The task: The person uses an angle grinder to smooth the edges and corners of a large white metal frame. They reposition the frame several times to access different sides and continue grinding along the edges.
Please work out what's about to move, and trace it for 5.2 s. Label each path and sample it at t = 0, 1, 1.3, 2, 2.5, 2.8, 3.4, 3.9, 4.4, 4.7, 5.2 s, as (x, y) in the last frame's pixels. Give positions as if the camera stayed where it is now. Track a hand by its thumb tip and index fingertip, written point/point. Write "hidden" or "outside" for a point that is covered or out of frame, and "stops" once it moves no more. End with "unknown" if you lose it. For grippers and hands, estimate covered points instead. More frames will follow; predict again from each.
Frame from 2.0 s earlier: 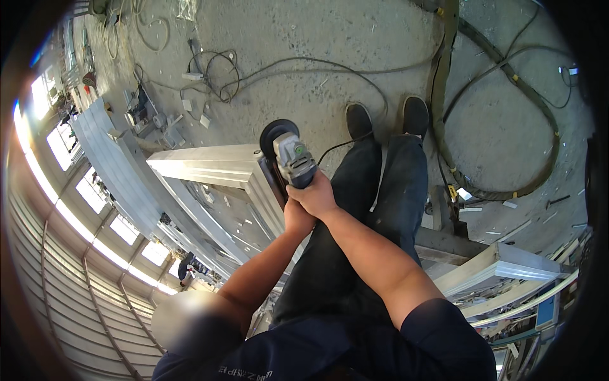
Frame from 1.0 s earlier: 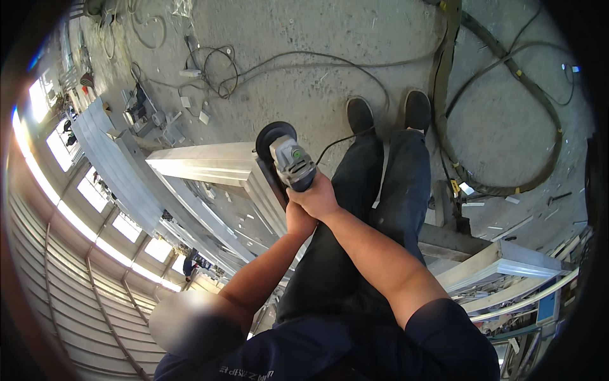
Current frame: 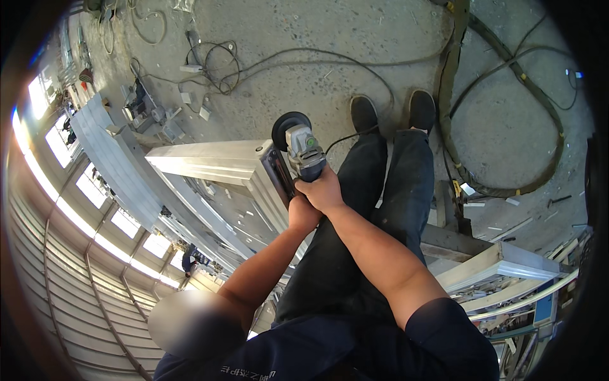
black and silver angle grinder: (308, 157) (306, 159) (303, 161) (303, 166) (300, 165) (302, 161) (349, 149) (328, 139) (313, 136) (330, 123) (300, 194)
left hand: (323, 202)/(310, 195) (323, 199)/(319, 195) (323, 200)/(319, 195) (324, 199)/(321, 191) (324, 200)/(319, 188) (323, 198)/(319, 188) (357, 206)/(331, 183) (367, 170)/(353, 145) (337, 141)/(337, 134) (348, 142)/(357, 126) (303, 218)/(331, 193)
right hand: (297, 182)/(309, 162) (297, 184)/(306, 165) (296, 185)/(305, 166) (294, 187)/(304, 169) (294, 188)/(303, 168) (293, 186)/(303, 167) (334, 158)/(344, 148) (305, 143)/(314, 136) (296, 144)/(309, 135) (317, 126)/(332, 121) (308, 216)/(319, 188)

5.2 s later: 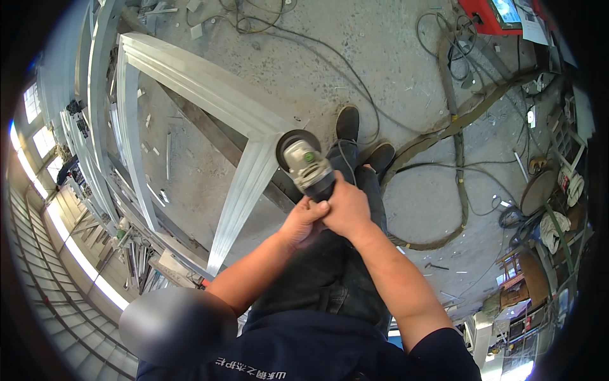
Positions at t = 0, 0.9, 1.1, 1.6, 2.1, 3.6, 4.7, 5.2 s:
black and silver angle grinder: (315, 179) (303, 175) (303, 175) (295, 175) (454, 189) (433, 295) (394, 308) (396, 286)
left hand: (324, 203)/(335, 190) (312, 188)/(324, 184) (310, 188)/(322, 185) (308, 184)/(323, 181) (337, 241)/(343, 226) (457, 289)/(461, 284) (416, 330)/(421, 303) (390, 297)/(390, 281)
right hand: (315, 201)/(331, 182) (311, 196)/(321, 178) (309, 198)/(319, 180) (312, 193)/(319, 170) (440, 200)/(449, 176) (389, 311)/(404, 289) (402, 311)/(395, 302) (403, 294)/(391, 286)

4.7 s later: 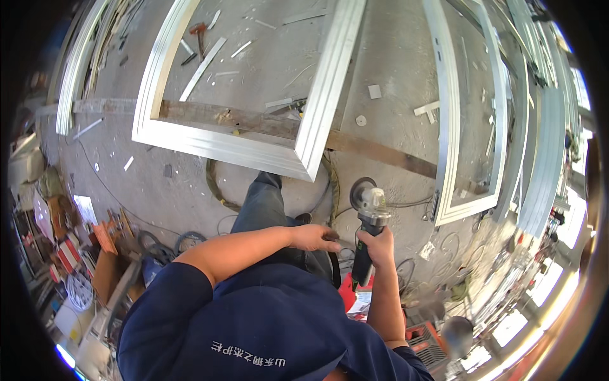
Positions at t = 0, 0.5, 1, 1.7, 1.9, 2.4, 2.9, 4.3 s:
black and silver angle grinder: (370, 227) (322, 187) (327, 187) (325, 183) stops
left hand: (340, 249)/(335, 238) (333, 191)/(340, 191) (336, 193)/(342, 189) (333, 184)/(342, 185) (331, 180)/(341, 182) (329, 178)/(340, 178) stops
right hand: (360, 231)/(368, 224) (325, 204)/(333, 189) (328, 204)/(335, 188) (327, 199)/(334, 183) (326, 196)/(334, 181) stops

